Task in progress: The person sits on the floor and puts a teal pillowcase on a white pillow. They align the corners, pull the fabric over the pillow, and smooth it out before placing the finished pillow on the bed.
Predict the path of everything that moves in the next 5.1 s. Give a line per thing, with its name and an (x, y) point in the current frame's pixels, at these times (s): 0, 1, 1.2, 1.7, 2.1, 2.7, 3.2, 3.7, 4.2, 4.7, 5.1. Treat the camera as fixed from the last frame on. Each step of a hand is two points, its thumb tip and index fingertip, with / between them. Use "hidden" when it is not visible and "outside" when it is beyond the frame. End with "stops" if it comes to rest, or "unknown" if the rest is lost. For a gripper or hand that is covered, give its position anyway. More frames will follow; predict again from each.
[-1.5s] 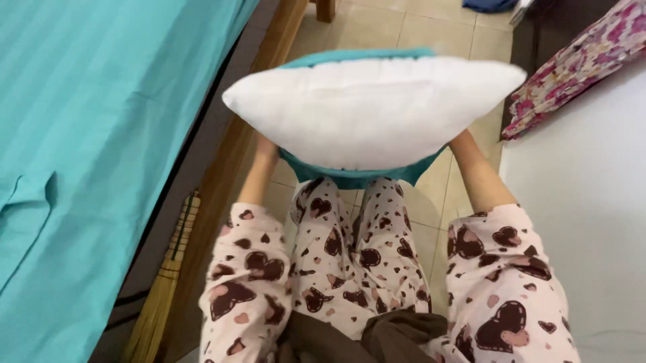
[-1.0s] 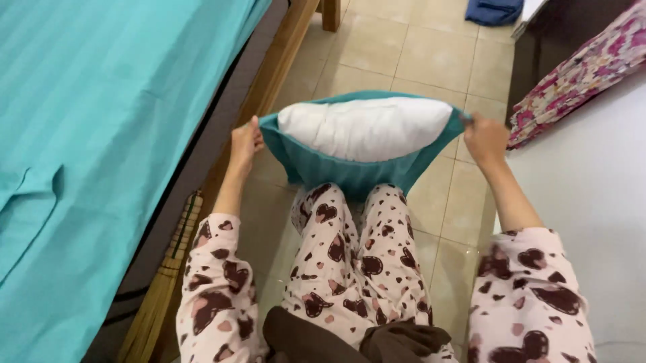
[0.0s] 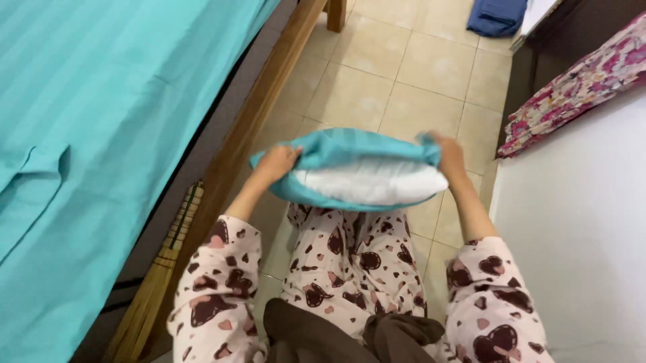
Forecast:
white pillow in teal pillowcase: (358, 171) (374, 171) (362, 169) (408, 124) (389, 133) (350, 189) (347, 187) (348, 187) (348, 184) (353, 185) (359, 183)
left hand: (267, 131)/(264, 145) (374, 189)/(374, 170) (375, 187)/(363, 180) (346, 125)/(339, 110) (259, 164)/(267, 155) (325, 223)/(311, 220) (337, 289)/(332, 283) (356, 291)/(359, 263) (362, 278)/(363, 253) (367, 288)/(366, 277) (373, 256)/(383, 246)
right hand: (469, 133)/(467, 134) (510, 120)/(495, 125) (483, 168)/(478, 160) (441, 188)/(430, 191) (551, 147)/(542, 154) (355, 228)/(349, 187) (384, 178)/(384, 186) (375, 218)/(375, 200) (388, 209)/(384, 179) (355, 252)/(355, 241) (383, 268)/(393, 266)

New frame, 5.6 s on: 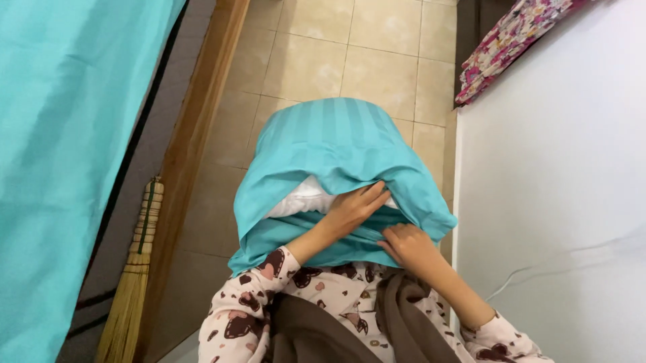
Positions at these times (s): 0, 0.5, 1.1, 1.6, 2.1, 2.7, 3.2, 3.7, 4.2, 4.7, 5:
white pillow in teal pillowcase: (338, 166) (339, 170) (333, 177) (324, 173) (322, 172) (317, 172) (329, 171) (335, 164) (320, 166) (324, 172) (322, 164)
left hand: (373, 208)/(385, 192) (354, 225)/(369, 216) (368, 240)/(376, 239) (340, 264)/(344, 260) (280, 244)/(285, 236) (263, 227)/(263, 221) (284, 213)/(288, 203) (312, 166)/(306, 154) (306, 172)/(298, 169) (296, 287)/(313, 262) (315, 262)/(320, 260)
right hand: (381, 243)/(390, 238) (420, 232)/(426, 224) (394, 223)/(402, 219) (326, 232)/(312, 216) (324, 225)/(306, 214) (318, 226)/(300, 226) (338, 235)/(328, 224) (338, 210)/(336, 205) (328, 178)/(335, 174) (341, 180)/(340, 173) (335, 181)/(334, 177)

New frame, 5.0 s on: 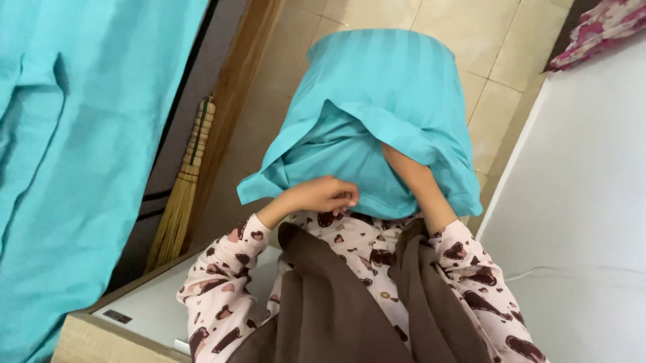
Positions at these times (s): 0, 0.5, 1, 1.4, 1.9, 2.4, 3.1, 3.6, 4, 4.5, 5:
white pillow in teal pillowcase: (376, 116) (374, 114) (361, 127) (365, 121) (370, 122) (371, 131) (382, 137) (348, 140) (349, 127) (360, 138) (363, 124)
left hand: (346, 216)/(350, 215) (377, 203)/(398, 192) (386, 232)/(395, 226) (344, 166)/(353, 145) (353, 114)/(362, 100) (340, 154)/(360, 143) (304, 181)/(318, 169) (313, 172)/(314, 153) (279, 182)/(297, 168) (354, 150)/(345, 111) (337, 120)/(339, 106)
right hand: (384, 138)/(385, 133) (372, 140)/(369, 132) (373, 135)/(375, 118) (374, 128)/(373, 117) (386, 120)/(390, 112) (367, 161)/(365, 153) (412, 227)/(418, 216) (436, 182)/(430, 170) (432, 206)/(423, 192) (406, 221)/(407, 207) (410, 79)/(435, 70)

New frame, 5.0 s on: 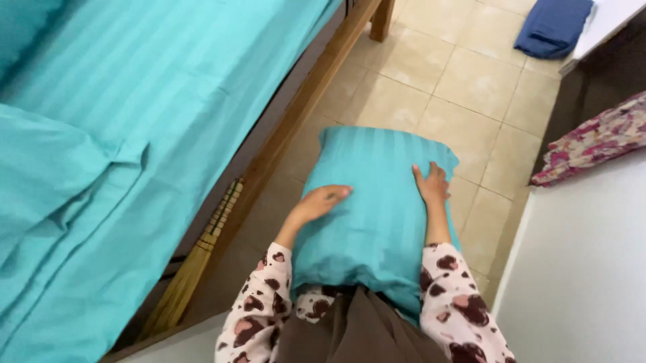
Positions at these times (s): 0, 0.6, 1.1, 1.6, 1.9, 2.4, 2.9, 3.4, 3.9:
white pillow in teal pillowcase: (376, 212) (389, 178) outside outside stops
pillow in teal pillowcase: (45, 182) (45, 182) (45, 182) (45, 182) (45, 182) (45, 182) outside outside outside
teal bolster: (20, 25) (20, 25) (20, 25) (20, 25) (20, 25) (20, 25) (73, 16) outside outside
left hand: (350, 199)/(353, 185) (358, 154)/(341, 145) (293, 33)/(247, 17) outside outside outside outside outside outside
right hand: (418, 164)/(440, 156) (437, 188)/(456, 204) (488, 30)/(506, 30) outside (212, 48)/(220, 19) outside outside outside outside

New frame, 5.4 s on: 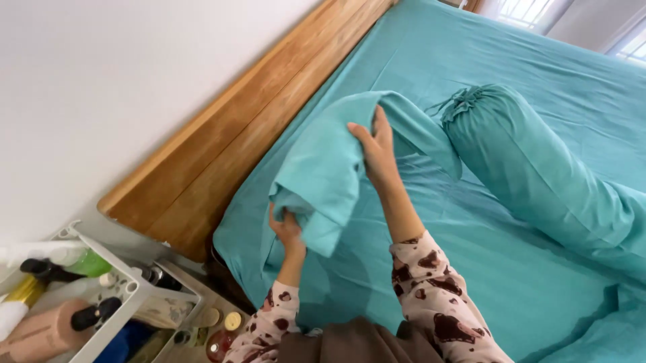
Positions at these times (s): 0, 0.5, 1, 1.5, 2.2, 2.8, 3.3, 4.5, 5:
pillow in teal pillowcase: (328, 171) (281, 139) (301, 134) (318, 151) (305, 145) stops
teal bolster: (555, 187) (555, 187) (555, 187) (555, 187) (555, 187) (555, 187) (536, 169) (480, 113) (489, 101)
left hand: (290, 211)/(285, 201) (231, 197)/(228, 197) (271, 168)/(255, 170) (267, 185)/(262, 185) (304, 146)/(286, 124) (338, 124)/(325, 114) (380, 112)/(376, 89) (393, 130)/(389, 107) (392, 132)/(391, 109)
right hand: (350, 126)/(357, 102) (343, 113)/(369, 113) (387, 103)/(389, 106) (370, 140)/(396, 137) (358, 190)/(364, 180) (471, 172)/(514, 142) (529, 132)/(543, 124) (503, 129)/(519, 100) (531, 118)/(530, 118)

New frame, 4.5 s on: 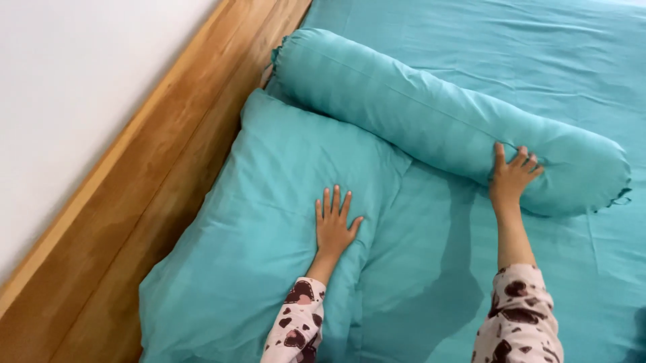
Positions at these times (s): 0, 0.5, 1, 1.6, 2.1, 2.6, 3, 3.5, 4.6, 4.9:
teal bolster: (449, 123) (455, 107) (412, 95) (412, 95) (412, 95) (412, 95) (412, 95) (412, 95) hidden hidden
left hand: (361, 215)/(348, 189) (360, 218)/(351, 193) (353, 224)/(339, 200) (388, 290)/(379, 281) outside/(394, 328) outside outside/(537, 358) outside outside outside
right hand: (488, 170)/(499, 138) (514, 144)/(513, 144) (412, 269)/(422, 252) (432, 344)/(441, 325) (438, 353)/(447, 332) outside outside outside unknown

